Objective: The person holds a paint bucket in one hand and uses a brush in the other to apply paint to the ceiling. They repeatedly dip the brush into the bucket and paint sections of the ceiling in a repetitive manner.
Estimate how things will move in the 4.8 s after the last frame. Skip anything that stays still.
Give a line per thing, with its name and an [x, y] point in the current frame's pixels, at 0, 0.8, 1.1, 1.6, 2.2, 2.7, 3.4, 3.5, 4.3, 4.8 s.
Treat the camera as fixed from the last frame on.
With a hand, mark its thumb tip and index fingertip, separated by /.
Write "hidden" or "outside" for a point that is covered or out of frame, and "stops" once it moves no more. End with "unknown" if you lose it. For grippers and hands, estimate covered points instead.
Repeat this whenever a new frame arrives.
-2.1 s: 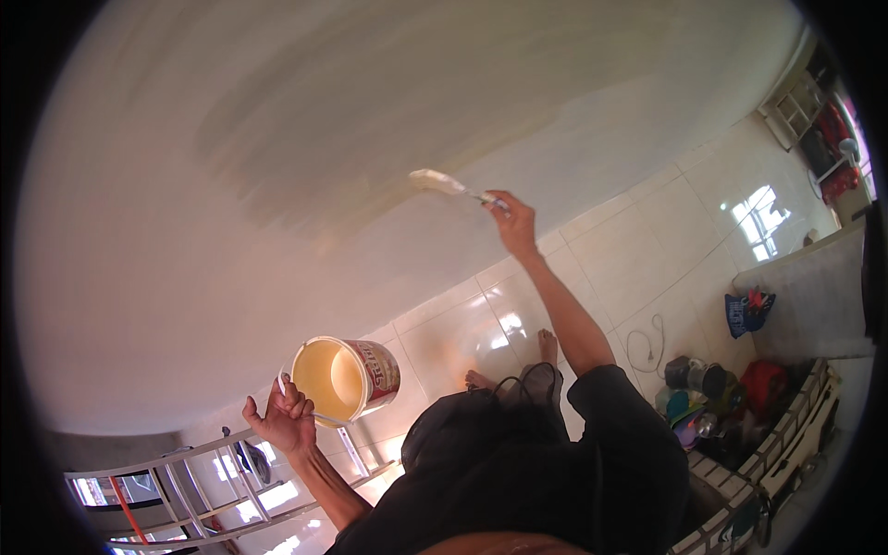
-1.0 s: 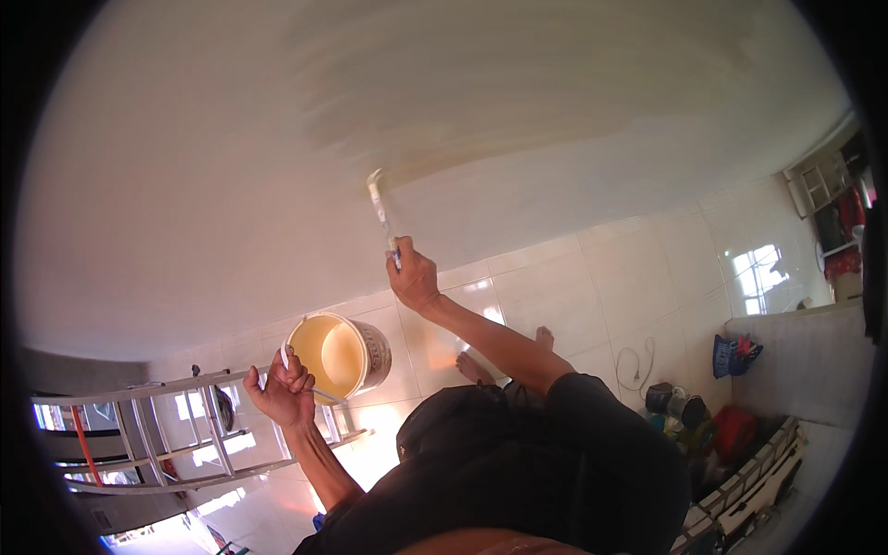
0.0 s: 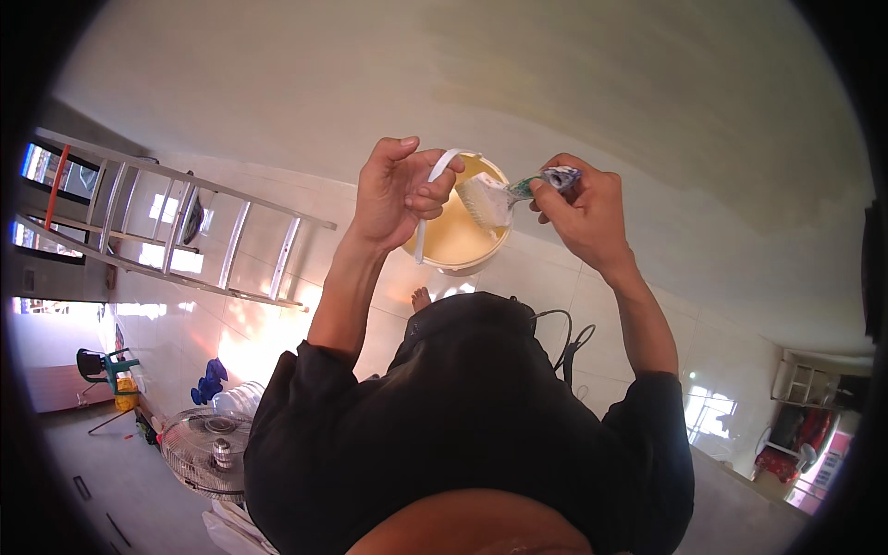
white paint bucket with red label: [458, 222] [516, 231] [525, 227] [522, 233] [523, 244] [517, 232] [514, 244] [515, 245] [513, 231] [506, 239]
paintbrush with green and white handle: [513, 193] [543, 204] [553, 203] [520, 225] [550, 210] [525, 226] [534, 207] [536, 202] [507, 238] [529, 217]
left hand: [405, 135]/[461, 170] [515, 128]/[554, 177] [508, 129]/[549, 177] [504, 127]/[547, 176] [507, 152]/[542, 202] [500, 135]/[538, 185] [501, 155]/[535, 199] [500, 158]/[534, 202] [496, 141]/[529, 188] [486, 143]/[520, 190]
right hand: [537, 183]/[541, 187] [541, 213]/[555, 215] [555, 214]/[564, 205] [540, 218]/[539, 222] [552, 224]/[566, 218] [546, 228]/[541, 228] [549, 230]/[557, 225] [550, 226]/[559, 223] [531, 245]/[528, 234] [543, 234]/[550, 232]

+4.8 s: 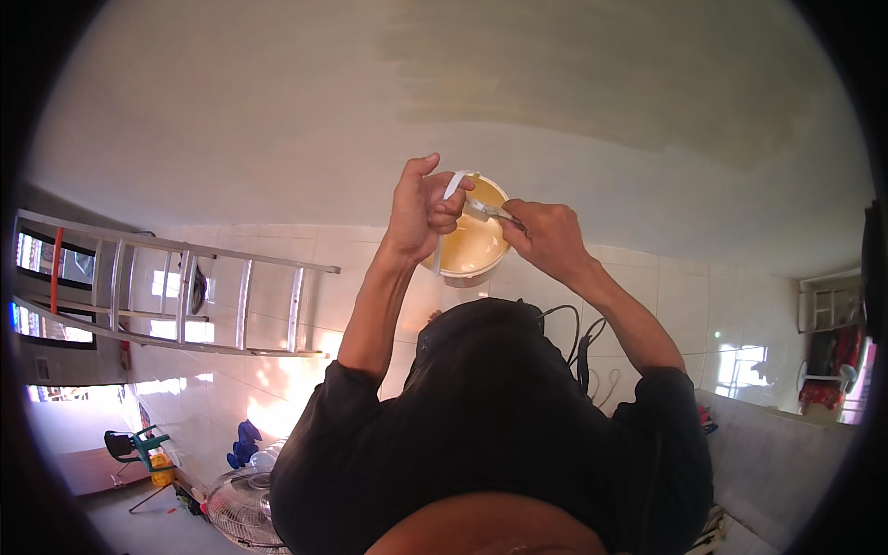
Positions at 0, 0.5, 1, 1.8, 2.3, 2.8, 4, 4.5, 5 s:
white paint bucket with red label: [469, 236] [468, 235] [470, 233] [404, 232] [366, 244] [325, 241] [320, 241] [321, 253] [322, 242]
paintbrush with green and white handle: [491, 212] [490, 213] [475, 249] [541, 165] [657, 195] [502, 167] [462, 160] [475, 155] [634, 204]
left hand: [428, 154]/[472, 189] [431, 156]/[476, 190] [426, 157]/[471, 190] [299, 194]/[355, 207] [255, 208]/[303, 215] [227, 220]/[271, 222] [223, 216]/[265, 220] [227, 222]/[269, 226] [240, 216]/[281, 216]
right hand: [507, 225]/[515, 222] [505, 221]/[504, 210] [495, 248]/[491, 239] [556, 186]/[557, 178] [652, 210]/[655, 208] [491, 192]/[503, 184] [454, 185]/[467, 175] [493, 180]/[496, 170] [630, 227]/[636, 223]

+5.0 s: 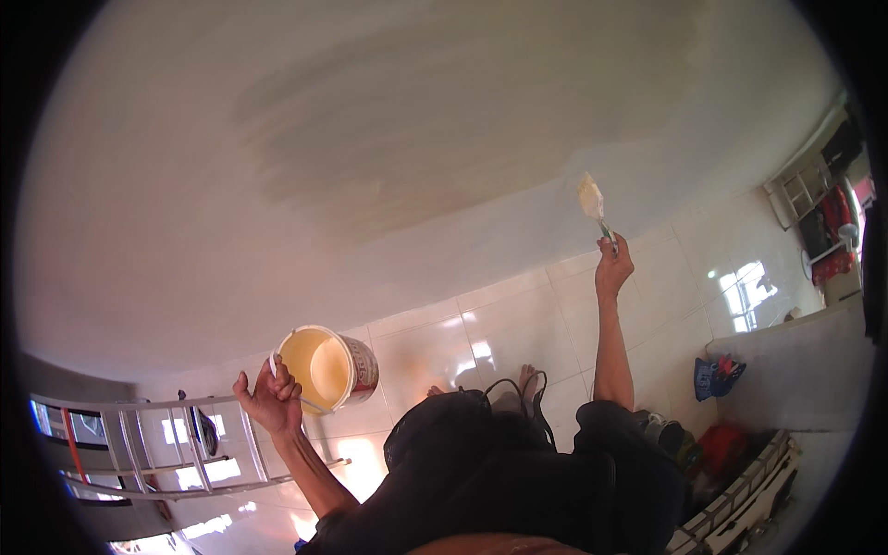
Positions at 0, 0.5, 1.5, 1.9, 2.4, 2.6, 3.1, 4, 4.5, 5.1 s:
white paint bucket with red label: [326, 369] [348, 357] [385, 351] [389, 342] [397, 341] [400, 339] [418, 338] [431, 337] [428, 328] [429, 321]
paintbrush with green and white handle: [599, 215] [421, 297] [410, 300] [414, 296] [415, 329] [421, 326] [430, 297] [439, 282] [451, 293] [434, 283]
left hand: [237, 369]/[276, 357] [266, 339]/[313, 333] [329, 290]/[384, 298] [327, 287]/[386, 295] [339, 279]/[394, 290] [349, 282]/[399, 295] [363, 280]/[410, 297] [392, 284]/[433, 301] [370, 269]/[421, 287] [360, 268]/[412, 285]
right hand: [604, 239]/[607, 232] [451, 285]/[446, 281] [409, 309]/[422, 301] [418, 305]/[424, 294] [426, 317]/[429, 318] [436, 319]/[438, 311] [447, 297]/[452, 291] [463, 291]/[458, 282] [476, 295]/[475, 285] [459, 293]/[464, 285]

